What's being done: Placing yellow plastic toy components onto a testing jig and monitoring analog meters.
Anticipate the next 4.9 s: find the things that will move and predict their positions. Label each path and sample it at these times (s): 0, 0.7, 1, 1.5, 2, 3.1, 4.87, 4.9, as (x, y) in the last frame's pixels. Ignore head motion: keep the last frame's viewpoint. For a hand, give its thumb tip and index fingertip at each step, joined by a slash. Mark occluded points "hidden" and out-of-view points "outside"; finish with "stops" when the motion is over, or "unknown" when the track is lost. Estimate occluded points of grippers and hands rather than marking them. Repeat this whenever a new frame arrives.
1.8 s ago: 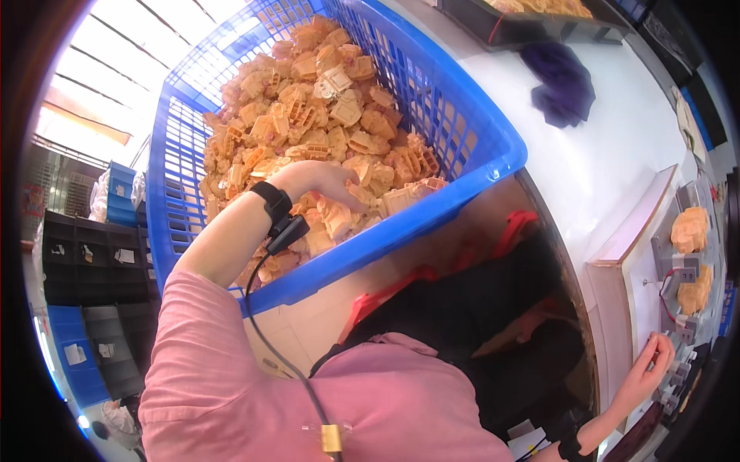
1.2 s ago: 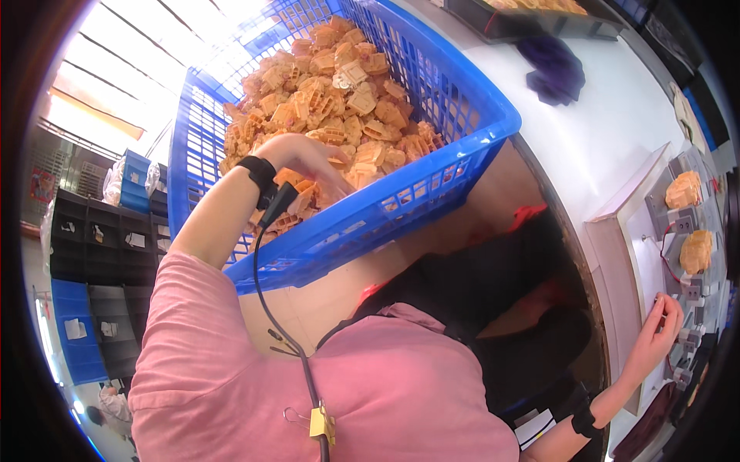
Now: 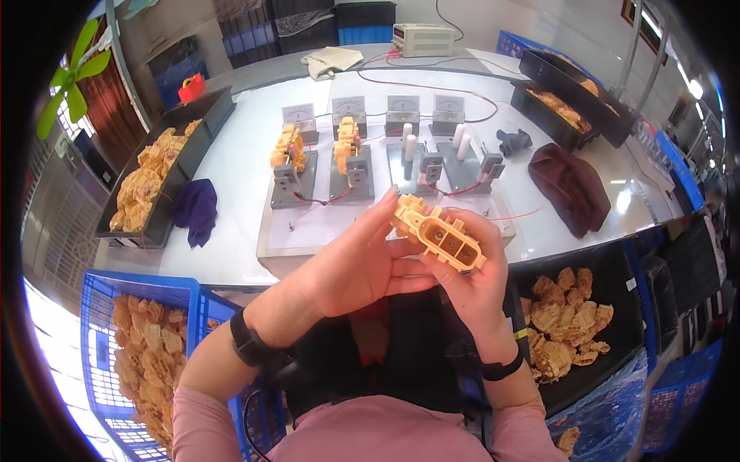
yellow plastic toy gearbox: (439, 234) (368, 97) (382, 92) (410, 144) stops
left hand: (391, 192)/(430, 214) (353, 71)/(351, 72) (401, 97)/(378, 75) (397, 174)/(426, 134) (358, 162)/(363, 108) (282, 128)/(289, 96) unknown
right hand: (424, 256)/(451, 214) (427, 173)/(433, 152) (426, 182)/(433, 166) (421, 187)/(431, 176) (374, 279)/(365, 266) outside (199, 412)/(221, 407) (201, 405)/(223, 401)

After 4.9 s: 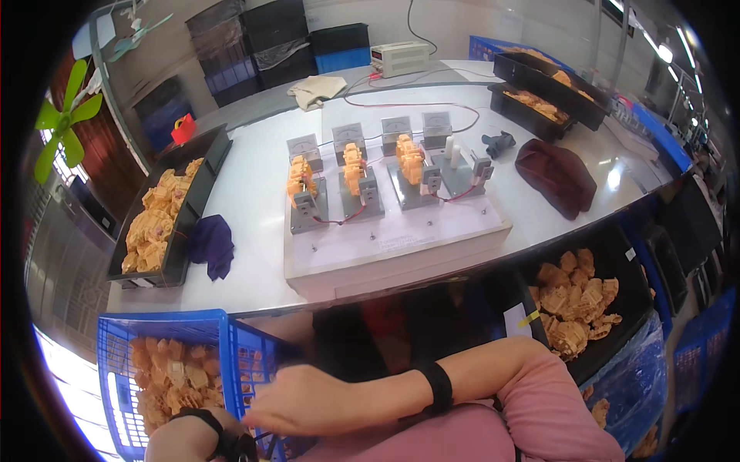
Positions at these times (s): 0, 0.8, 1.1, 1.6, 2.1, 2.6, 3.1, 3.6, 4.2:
right hand: (251, 424)/(270, 418) (293, 400)/(307, 395) (288, 410)/(308, 405) (307, 423)/(301, 420) (393, 366)/(382, 363) (479, 219)/(475, 215) (439, 229)/(438, 220) (443, 228)/(443, 222) (424, 227)/(421, 219)

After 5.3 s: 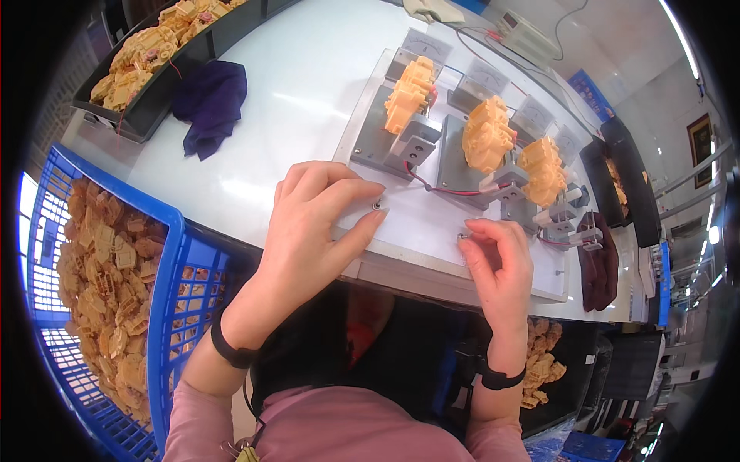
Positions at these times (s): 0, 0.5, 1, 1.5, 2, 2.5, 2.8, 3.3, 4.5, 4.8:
left hand: (370, 216)/(372, 195) (373, 211)/(374, 205) (370, 211)/(372, 205) (367, 206)/(368, 200) (370, 207)/(372, 199) (369, 207)/(371, 199) (365, 207)/(366, 198) (368, 205)/(367, 198) (360, 196)/(361, 181) (422, 94)/(386, 56)

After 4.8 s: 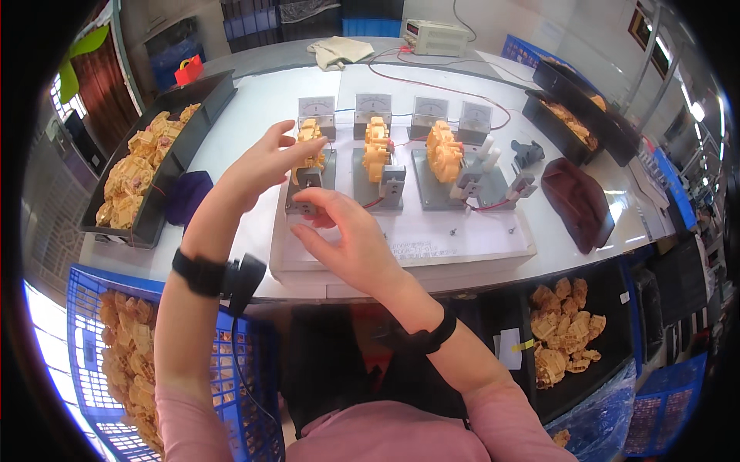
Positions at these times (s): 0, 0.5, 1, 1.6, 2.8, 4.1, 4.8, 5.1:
yellow plastic toy gearbox: (309, 144) (300, 97) (616, 304) hidden hidden hidden hidden hidden
left hand: (314, 148)/(291, 128) (292, 95)/(302, 59) (337, 233)/(358, 198) (260, 215)/(264, 191) (270, 250)/(267, 236) (290, 253)/(288, 240) (291, 254)/(290, 241) (281, 251)/(278, 239)
right hand: (298, 229)/(301, 193) (306, 220)/(327, 174) (622, 304)/(623, 305) (621, 281)/(618, 279) (387, 240)/(392, 238) stops

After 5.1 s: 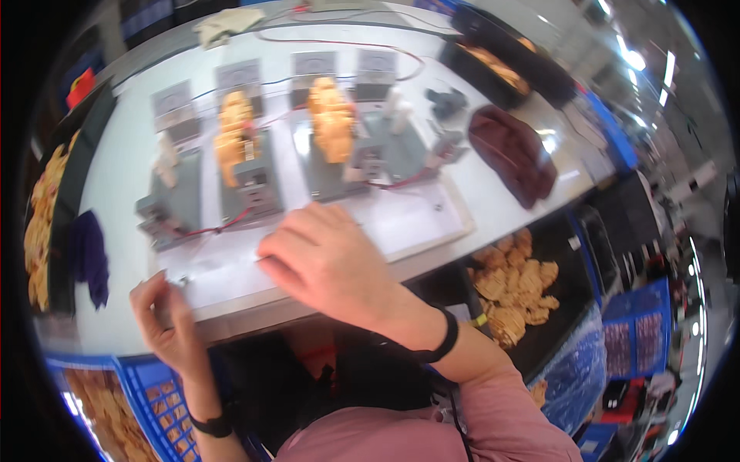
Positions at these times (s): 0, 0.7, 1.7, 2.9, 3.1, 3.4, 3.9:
left hand: (171, 292)/(163, 279) (165, 289)/(157, 279) (146, 320)/(136, 305) (199, 302)/(186, 286) stops
right hand: (274, 259)/(275, 253) (266, 265)/(272, 253) (274, 284)/(272, 264) (302, 266)/(298, 251) (304, 262)/(301, 248) (305, 255)/(304, 246) (303, 254)/(306, 234)

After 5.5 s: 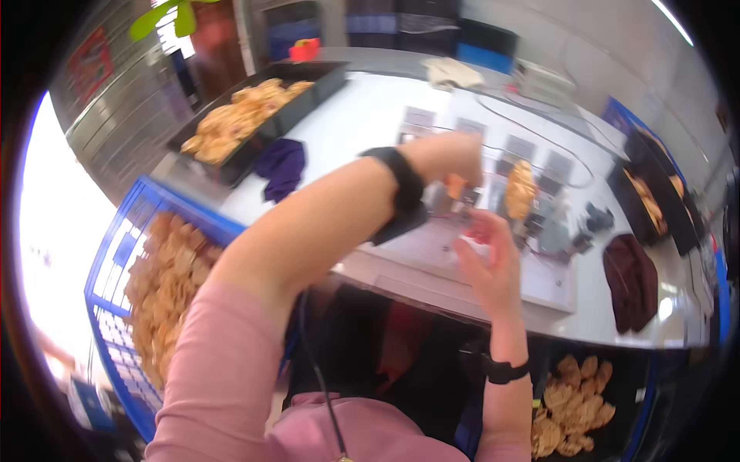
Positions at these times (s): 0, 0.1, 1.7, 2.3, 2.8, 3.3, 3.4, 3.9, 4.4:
left hand: (481, 184)/(470, 158) (475, 182)/(472, 159) (328, 203)/(334, 179) (343, 225)/(350, 198) (333, 221)/(340, 193) unknown
right hand: (455, 244)/(470, 214) (456, 246)/(471, 215) (477, 267)/(499, 228) (510, 268)/(513, 268) (504, 270)/(508, 263) (502, 269)/(506, 264) (501, 269)/(506, 264) (501, 271)/(506, 268) (505, 273)/(510, 270)

